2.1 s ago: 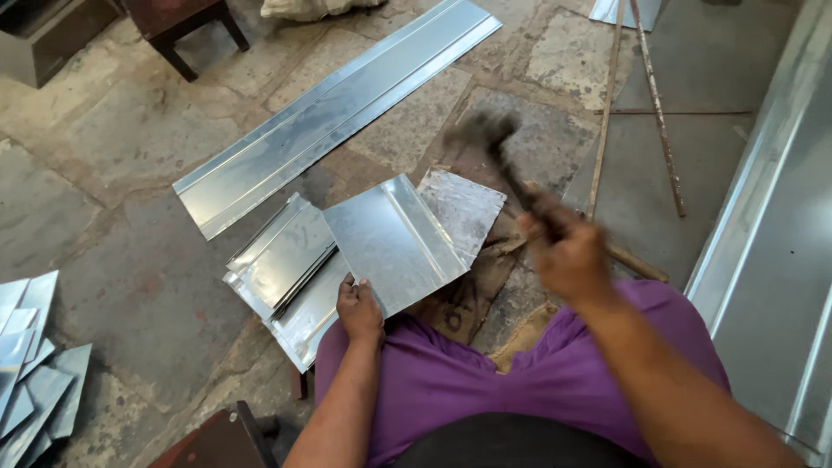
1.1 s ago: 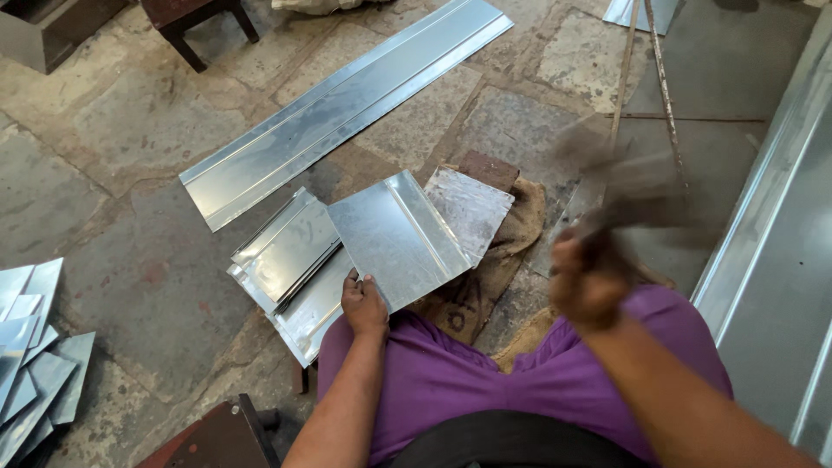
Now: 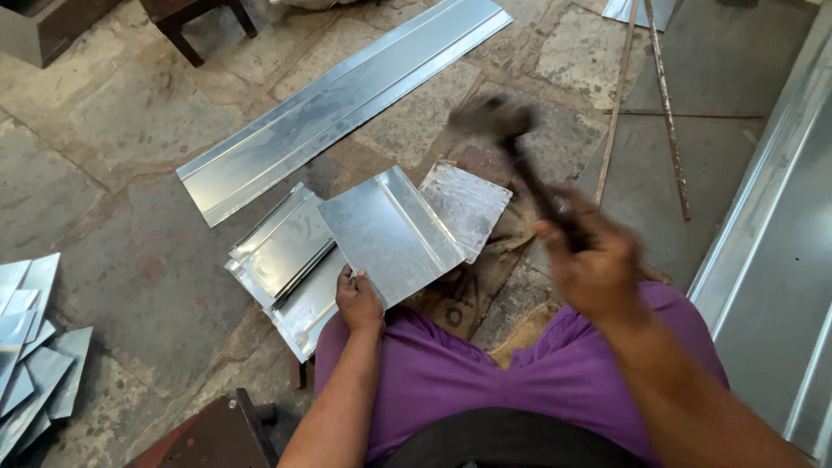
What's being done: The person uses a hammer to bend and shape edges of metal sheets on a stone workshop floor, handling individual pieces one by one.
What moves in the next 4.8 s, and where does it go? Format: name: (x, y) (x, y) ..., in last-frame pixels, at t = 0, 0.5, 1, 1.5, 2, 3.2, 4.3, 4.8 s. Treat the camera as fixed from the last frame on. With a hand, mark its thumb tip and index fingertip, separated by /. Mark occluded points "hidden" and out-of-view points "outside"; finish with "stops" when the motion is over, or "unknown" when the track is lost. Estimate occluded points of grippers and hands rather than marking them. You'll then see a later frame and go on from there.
metal-handled hammer: (523, 166) (487, 234) (494, 266) (503, 254) (506, 246) (499, 240) (482, 168) (474, 215)
small ribbed metal sheet: (391, 235) (391, 234) (392, 237) (391, 236) (398, 237) (424, 246) (444, 252) (442, 252)
left hand: (363, 273)/(356, 264) (365, 271)/(355, 264) (367, 272)/(357, 265) (365, 271)/(357, 265) (370, 269)/(364, 262) (391, 272)/(386, 261) (418, 277)/(395, 259) (415, 279)/(394, 261)
right hand: (542, 233)/(545, 201) (504, 268)/(509, 243) (507, 297)/(511, 276) (512, 287)/(512, 267) (524, 285)/(532, 261) (512, 265)/(515, 247) (503, 210)/(508, 191) (495, 238)/(501, 225)

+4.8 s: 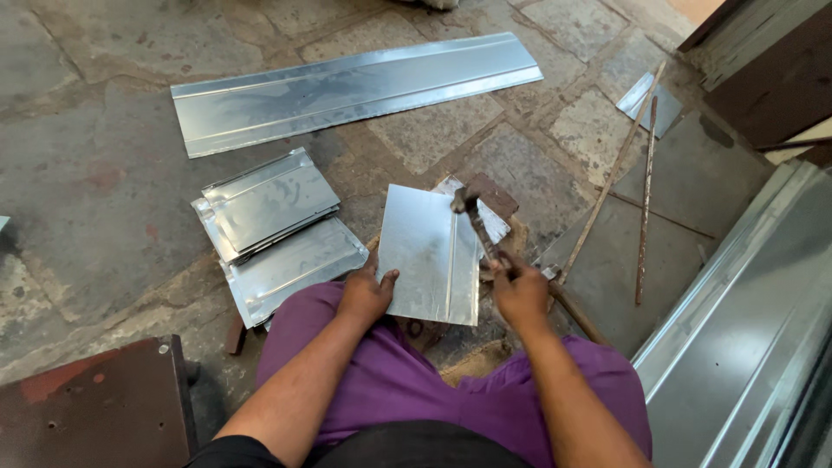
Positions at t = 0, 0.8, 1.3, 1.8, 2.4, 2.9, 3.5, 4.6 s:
metal-handled hammer: (480, 230) (528, 192) (504, 239) (522, 229) (593, 215) (644, 171) (590, 184) (507, 235)
small ribbed metal sheet: (429, 254) (436, 245) (435, 242) (441, 228) (439, 222) (435, 222) (430, 219) (429, 214)
left hand: (395, 270)/(378, 246) (401, 260)/(389, 255) (396, 264)/(393, 253) (405, 263)/(401, 246) (406, 257)/(400, 237) (404, 255)/(396, 237) (399, 252)/(390, 232) (404, 241)/(394, 240)
right hand: (494, 258)/(499, 248) (535, 241)/(535, 233) (500, 272)/(507, 267) (506, 257)/(515, 251) (543, 252)/(545, 249) (581, 231)/(585, 232) (551, 244)/(558, 239) (503, 272)/(512, 261)

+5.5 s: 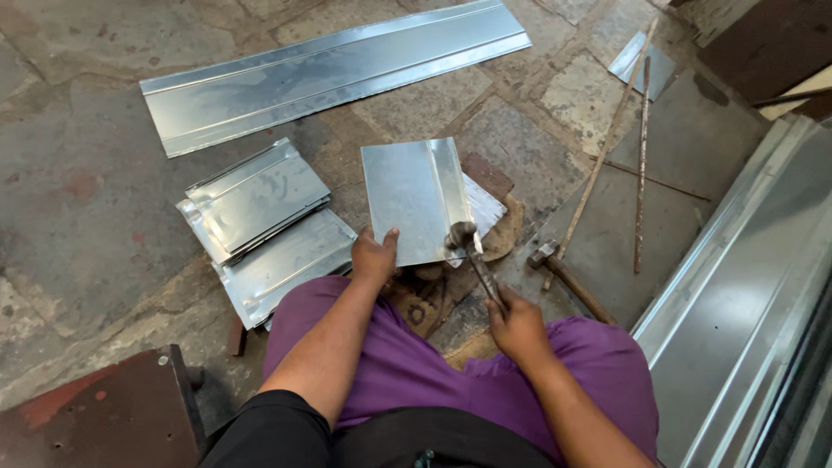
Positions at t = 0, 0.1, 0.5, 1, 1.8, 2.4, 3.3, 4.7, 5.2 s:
metal-handled hammer: (480, 266) (487, 254) (476, 270) (476, 268) (527, 292) (526, 306) (580, 174) (488, 219) (605, 180)
small ribbed metal sheet: (419, 202) (416, 200) (412, 197) (409, 196) (416, 182) (420, 255) (435, 243) stops
left hand: (395, 230)/(382, 231) (394, 226)/(381, 228) (391, 224)/(378, 226) (385, 223)/(373, 224) (382, 191)/(380, 184) (395, 255)/(373, 251) (400, 270)/(374, 249) (396, 267)/(373, 249) (393, 266)/(371, 247)
right hand: (488, 295)/(494, 274) (497, 296)/(511, 273) (484, 304)/(495, 283) (485, 305)/(494, 282) (519, 287)/(521, 299) (514, 293)/(520, 303) (547, 219)/(555, 206) (499, 240)/(509, 214) (552, 233)/(562, 219)

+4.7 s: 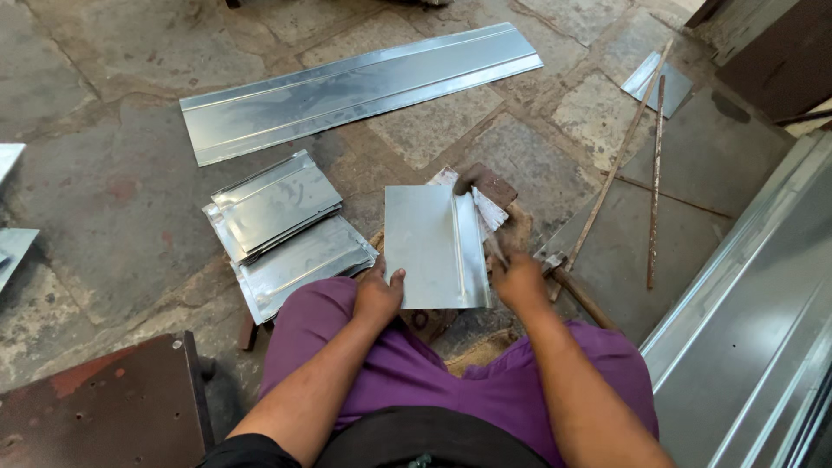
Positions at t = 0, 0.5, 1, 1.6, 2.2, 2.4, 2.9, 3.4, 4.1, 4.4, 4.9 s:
metal-handled hammer: (485, 224) (592, 183) (652, 102) (596, 111) (580, 141) (701, 156) (601, 129) (497, 217) (504, 202) (602, 194) (568, 175)
small ribbed metal sheet: (434, 247) (433, 248) (435, 246) (433, 244) (434, 242) (431, 242) (430, 235) (432, 233) (427, 230) stops
right hand: (495, 244)/(505, 219) (541, 234)/(551, 222) (588, 199)/(610, 177) (566, 195)/(578, 179) (558, 214)/(574, 199) (594, 217)/(602, 207) (576, 209)/(586, 197) (505, 255)/(517, 236) (512, 254)/(532, 228) (548, 247)/(559, 235) (551, 250)/(565, 230)

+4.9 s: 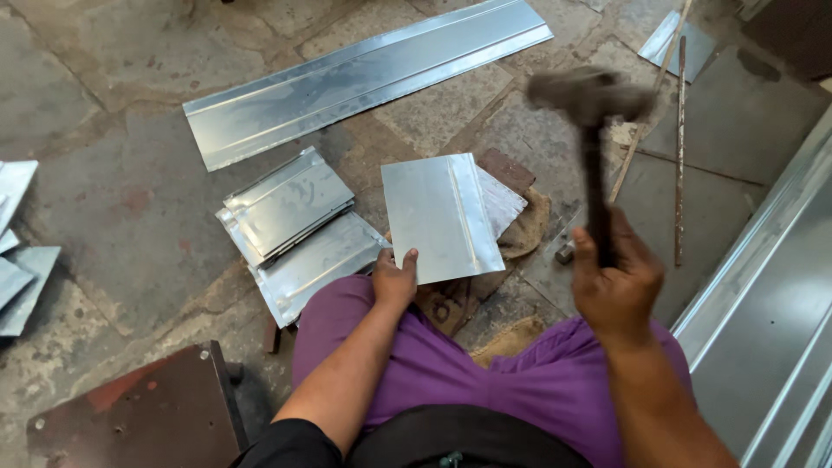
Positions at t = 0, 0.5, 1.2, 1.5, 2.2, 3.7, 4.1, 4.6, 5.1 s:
metal-handled hammer: (593, 159) (518, 210) (533, 206) (541, 232) (504, 261) (581, 156) (509, 195) (499, 224) (473, 211)
small ribbed metal sheet: (439, 218) (438, 219) (435, 211) (433, 212) (432, 212) (448, 246) (443, 250) (404, 266) outside
left hand: (412, 249)/(400, 254) (411, 247)/(397, 250) (408, 245)/(393, 249) (407, 245)/(393, 249) (406, 243)/(393, 248) (410, 266)/(398, 260) (401, 267)/(396, 269) (339, 282)/(347, 287) outside
right hand: (578, 240)/(591, 217) (531, 258)/(546, 234) (544, 259)/(568, 221) (538, 275)/(545, 255) (523, 302)/(522, 269) (554, 206)/(561, 193) (516, 239)/(525, 219) (508, 249)/(505, 251) (479, 231)/(496, 210)

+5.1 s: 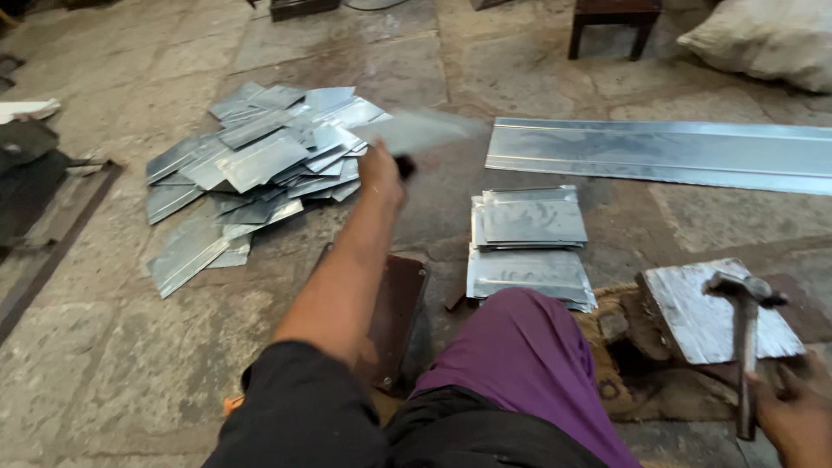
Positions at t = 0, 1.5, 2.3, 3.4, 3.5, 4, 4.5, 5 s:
small ribbed metal sheet: (419, 131) (257, 158) (257, 158) (257, 158) (257, 158) (257, 158) (257, 158) hidden
small ribbed metal sheet: (528, 276) (528, 276) (559, 249) (652, 383) (657, 389) (683, 375) (625, 329) (640, 323)
left hand: (378, 137)/(392, 144) (493, 249)/(494, 256) (506, 214)/(504, 221) (621, 268)/(617, 280) (622, 268)/(620, 282) (628, 358)/(626, 347) (572, 328)/(565, 316) (585, 327)/(575, 307)
right hand: (745, 357)/(786, 354) (781, 454)/(778, 457) (777, 439)/(771, 443) (758, 437)/(697, 428) (732, 438)/(712, 436) (745, 420)/(736, 416) outside (769, 360)/(775, 373)

